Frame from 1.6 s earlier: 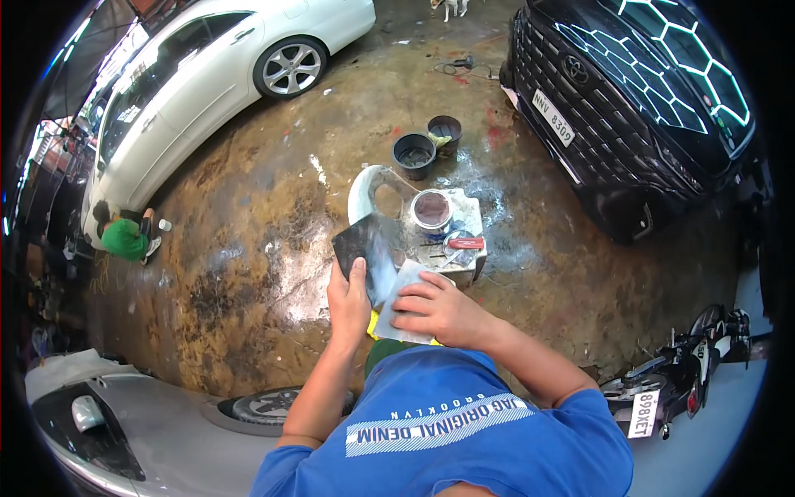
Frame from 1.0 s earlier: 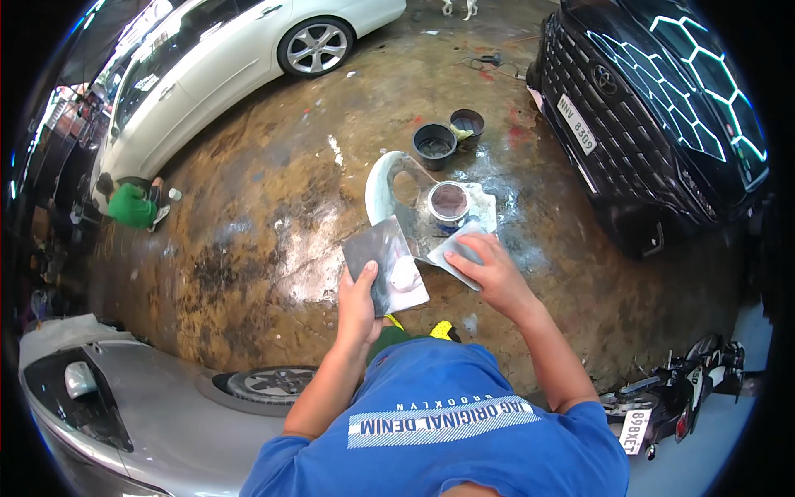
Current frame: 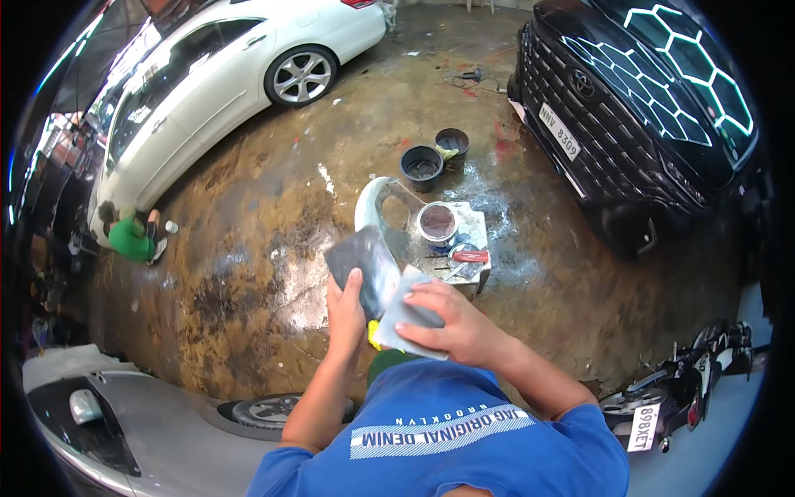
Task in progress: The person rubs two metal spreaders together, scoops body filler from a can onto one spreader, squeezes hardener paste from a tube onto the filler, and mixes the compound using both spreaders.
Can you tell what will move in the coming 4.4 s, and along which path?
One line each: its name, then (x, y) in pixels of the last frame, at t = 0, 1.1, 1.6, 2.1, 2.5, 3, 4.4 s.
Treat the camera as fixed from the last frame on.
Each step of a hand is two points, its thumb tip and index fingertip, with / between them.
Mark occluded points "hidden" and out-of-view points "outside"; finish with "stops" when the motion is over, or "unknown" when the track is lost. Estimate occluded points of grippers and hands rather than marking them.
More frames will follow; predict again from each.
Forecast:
dark metal spreader: (364, 268) (365, 266) (384, 285) (378, 277) (371, 270) (372, 290) (383, 286)
light metal spreader: (414, 314) (414, 317) (443, 270) (434, 287) (414, 316) (430, 285) (442, 280)
left hand: (356, 266)/(350, 251) (360, 264)/(357, 250) (371, 278)/(373, 267) (375, 274)/(378, 262) (366, 269)/(363, 254) (359, 283)/(358, 267) (374, 280)/(375, 265)
right hand: (423, 337)/(399, 328) (424, 336)/(409, 330) (447, 293)/(428, 275) (446, 305)/(424, 297) (422, 335)/(406, 328) (434, 304)/(414, 290) (449, 295)/(431, 282)

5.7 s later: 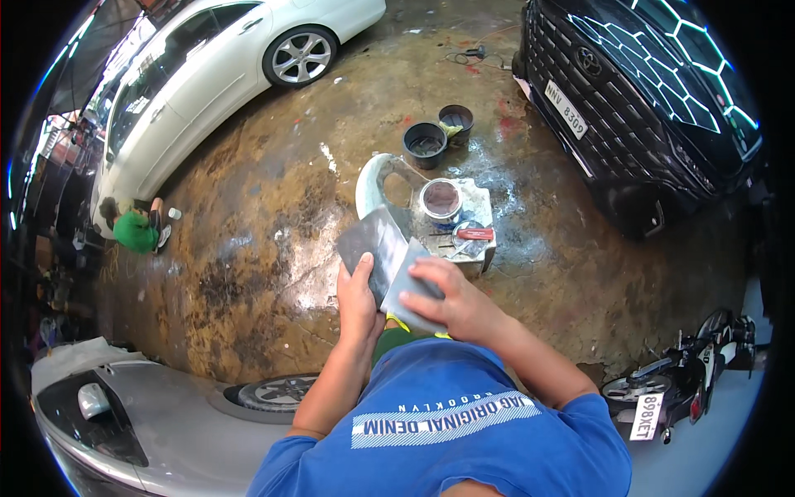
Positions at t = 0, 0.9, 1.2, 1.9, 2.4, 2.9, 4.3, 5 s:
dark metal spreader: (374, 253) (386, 256) (356, 239) (381, 274) (373, 260) (376, 267) (377, 269) (368, 239)
light metal spreader: (417, 288) (420, 279) (423, 286) (438, 246) (421, 285) (457, 250) (451, 260) (428, 295)
left hand: (370, 251)/(370, 237) (384, 263)/(386, 248) (351, 246)/(348, 231) (365, 264)/(382, 264) (360, 255)/(369, 247) (365, 260)/(367, 244) (367, 260)/(366, 246) (365, 243)/(360, 228)
right hand: (428, 307)/(404, 298) (433, 298)/(414, 290) (430, 314)/(412, 299) (442, 269)/(435, 235) (428, 304)/(417, 273) (462, 270)/(445, 253) (454, 287)/(432, 276) (434, 322)/(417, 314)

